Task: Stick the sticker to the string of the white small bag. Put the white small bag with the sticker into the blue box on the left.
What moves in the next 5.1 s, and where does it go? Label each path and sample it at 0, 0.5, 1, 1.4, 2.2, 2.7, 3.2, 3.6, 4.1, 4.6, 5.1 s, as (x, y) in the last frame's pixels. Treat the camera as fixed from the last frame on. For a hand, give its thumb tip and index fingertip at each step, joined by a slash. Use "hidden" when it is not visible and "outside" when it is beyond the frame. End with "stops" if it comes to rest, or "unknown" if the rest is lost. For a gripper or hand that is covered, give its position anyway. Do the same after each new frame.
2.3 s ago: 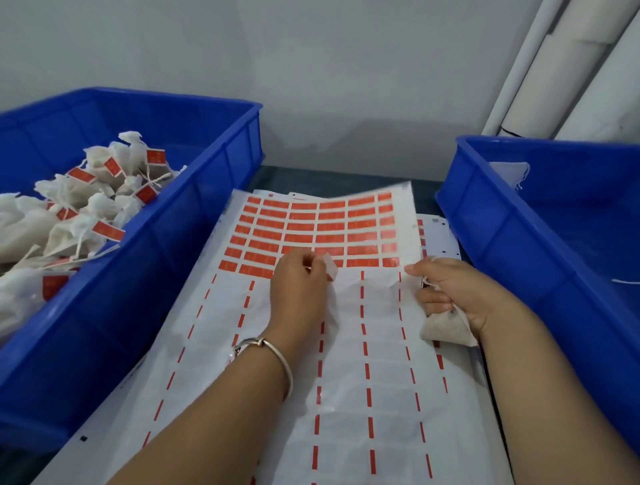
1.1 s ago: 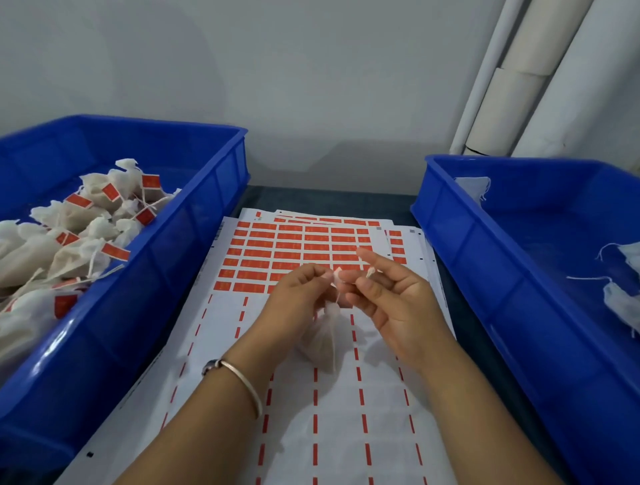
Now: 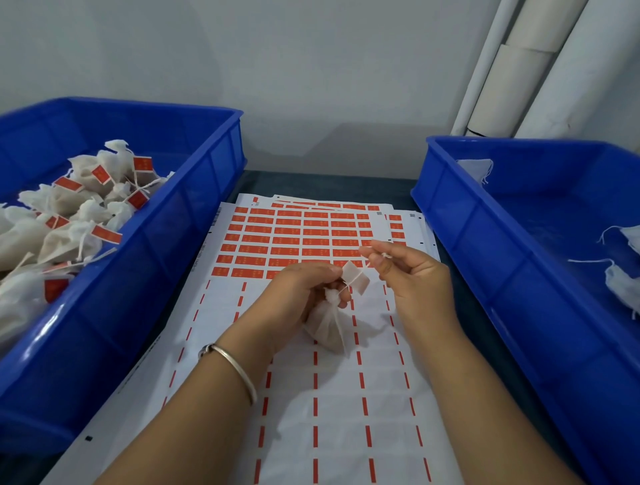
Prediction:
small white drawstring bag: (328, 324) (322, 325) (322, 332) (324, 331) (319, 327) (316, 308) (60, 221) (29, 237) (3, 250) stops
red sticker: (354, 277) (356, 284) (352, 287) (356, 283) (345, 283) (325, 258) (40, 132) (26, 172) (12, 210) stops
left hand: (335, 270)/(350, 281) (355, 283)/(361, 289) (357, 294)/(358, 298) (366, 272)/(360, 283) (350, 280)/(342, 285) (326, 265)/(325, 277) (56, 135)/(50, 163) outside (235, 210)/(234, 183) (386, 295)/(379, 280) (388, 295)/(380, 275)
right hand: (368, 251)/(367, 245) (370, 253)/(366, 247) (365, 253)/(365, 251) (367, 254)/(365, 250) (368, 256)/(364, 252) (343, 275)/(323, 265) (324, 299)/(307, 291) (320, 301)/(305, 294) (337, 257)/(330, 267) outside (484, 195)/(485, 187)

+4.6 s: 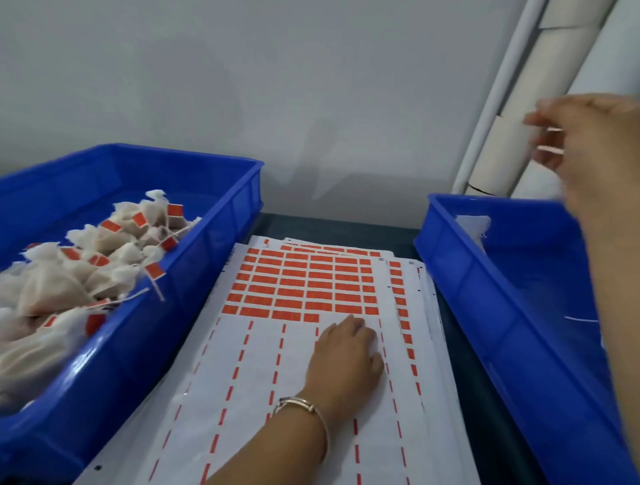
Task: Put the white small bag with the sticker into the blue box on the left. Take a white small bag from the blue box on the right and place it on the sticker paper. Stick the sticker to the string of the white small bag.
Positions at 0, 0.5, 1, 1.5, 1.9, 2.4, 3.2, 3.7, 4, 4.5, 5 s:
small white drawstring bag: hidden hidden hidden (497, 232) (470, 204) (379, 298) (317, 324) (325, 360) (330, 359) (328, 362) (316, 367)
small white drawstring bag: hidden hidden hidden hidden (464, 205) (378, 301) (337, 320) (337, 322) (345, 323) (351, 324) (360, 325)
left hand: (385, 344)/(379, 327) (388, 344)/(381, 323) (390, 342)/(377, 318) (387, 341)/(380, 324) (379, 337)/(379, 327) (353, 316)/(357, 312) (295, 294)/(304, 303) (348, 324)/(344, 331) (344, 336)/(347, 348) (342, 325)/(351, 328) (300, 294)/(308, 292)
right hand: (543, 99)/(539, 104) (482, 250)/(483, 242) (463, 236)/(470, 243) (494, 205)/(505, 220) (461, 176)/(480, 177) (388, 278)/(397, 269) (359, 311)/(349, 318) (359, 304)/(342, 316) (382, 300)/(366, 303) (358, 299)/(333, 289) (296, 357)/(305, 353)

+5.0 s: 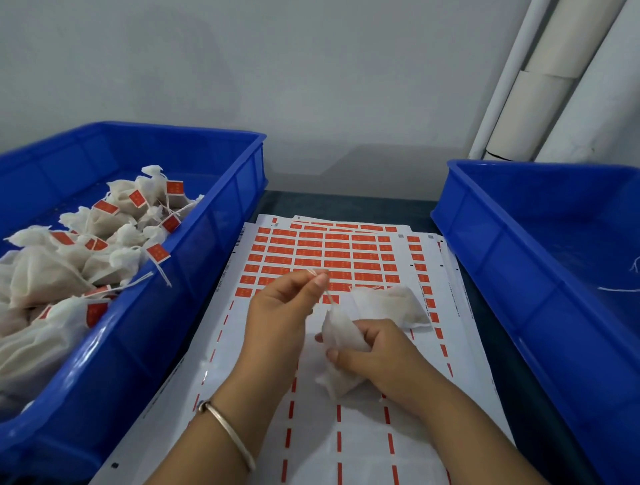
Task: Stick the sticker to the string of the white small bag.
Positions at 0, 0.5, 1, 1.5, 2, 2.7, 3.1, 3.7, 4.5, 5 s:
small white drawstring bag: (342, 352) (387, 314) (375, 317) (362, 345) (352, 332) (346, 328) (355, 324) (350, 343) (360, 331) (356, 335)
left hand: (322, 274)/(330, 271) (330, 288)/(329, 299) (362, 318)/(373, 311) (357, 304)/(362, 313) (343, 286)/(349, 297) (328, 288)/(336, 293) (357, 324)/(356, 296) (336, 305)/(341, 301) (360, 310)/(361, 301) (357, 311)/(358, 299)
right hand: (318, 342)/(328, 337) (392, 287)/(374, 273) (364, 296)/(353, 296) (338, 330)/(331, 324) (320, 334)/(330, 324) (327, 318)/(329, 310) (346, 306)/(339, 311) (352, 309)/(331, 303) (354, 308)/(339, 303) (357, 308)/(341, 300)

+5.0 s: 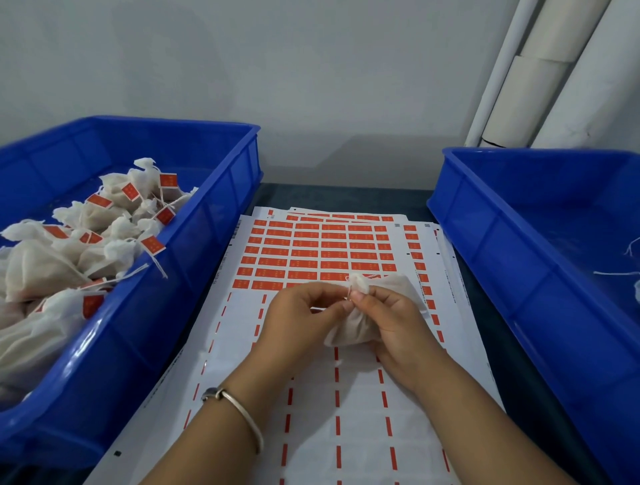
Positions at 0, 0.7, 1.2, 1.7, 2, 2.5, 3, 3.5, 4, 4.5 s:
small white drawstring bag: (353, 322) (355, 321) (353, 324) (353, 326) (353, 325) (355, 328) (353, 340) (348, 349) (382, 320) (377, 323)
left hand: (353, 299)/(354, 286) (354, 302)/(355, 284) (327, 281)/(330, 288) (352, 298)/(353, 279) (342, 300)/(347, 290) (327, 283)/(327, 281) (303, 270)/(305, 262) (340, 307)/(320, 274) (355, 313)/(334, 290) (359, 310)/(340, 277)
right hand: (353, 295)/(337, 289) (352, 295)/(338, 287) (350, 293)/(338, 289) (350, 296)/(337, 287) (350, 294)/(338, 287) (345, 297)/(335, 288) (336, 311)/(324, 296) (347, 289)/(330, 293) (380, 260)/(382, 267) (380, 268)/(363, 274)

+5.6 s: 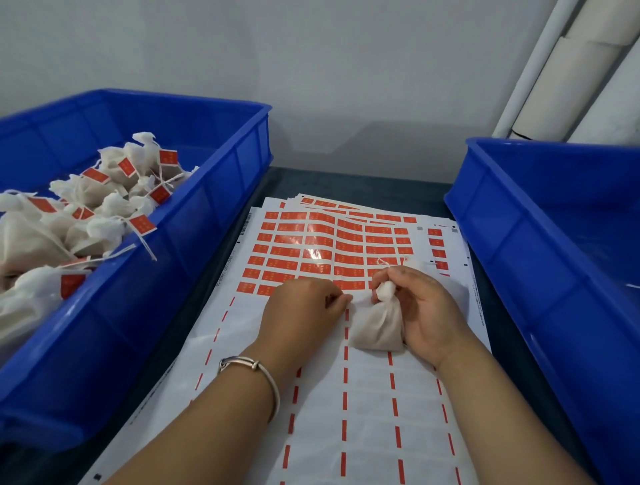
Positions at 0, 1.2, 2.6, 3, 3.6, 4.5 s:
small white drawstring bag: (378, 323) (329, 344) (348, 338) (343, 343) (338, 337) (349, 326)
red sticker: (335, 298) (352, 278) (373, 289) (375, 300) (363, 294) (375, 275)
left hand: (348, 292)/(343, 291) (339, 262)/(351, 277) (357, 277)/(374, 284) (374, 296)/(385, 284) (362, 279)/(365, 271) (371, 290)/(362, 281)
right hand: (388, 264)/(373, 275) (362, 287)/(351, 289) (387, 272)/(381, 268) (384, 272)/(375, 263) (372, 281)/(362, 260) (383, 272)/(387, 250)

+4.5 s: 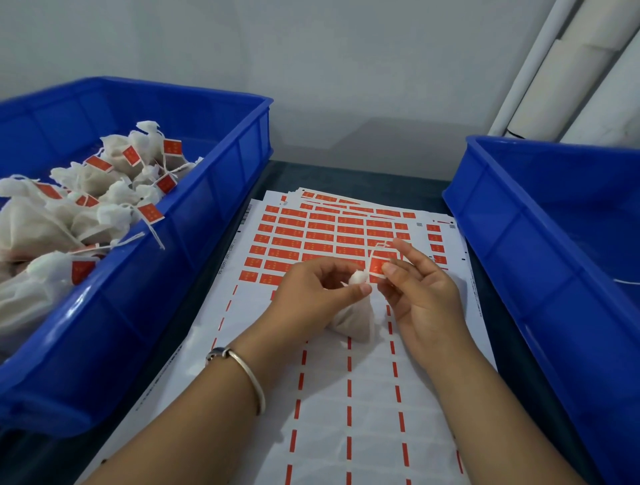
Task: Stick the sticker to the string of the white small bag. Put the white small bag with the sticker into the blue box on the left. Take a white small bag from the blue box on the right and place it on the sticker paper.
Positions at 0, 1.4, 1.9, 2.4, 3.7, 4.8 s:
small white drawstring bag: (353, 315) hidden (116, 149) stops
small white drawstring bag: (445, 287) (445, 287) (422, 282) (376, 280) (382, 324) (415, 303)
left hand: (376, 280)/(366, 272) (164, 158)/(162, 148) (323, 263)/(321, 228) (347, 283)/(325, 235) (316, 262)/(317, 258) (356, 314)/(358, 319)
right hand: (388, 263)/(391, 242) (361, 275)/(355, 268) (432, 287)/(432, 276) (387, 269)/(387, 275) (358, 294)/(365, 293) (386, 285)/(383, 270)

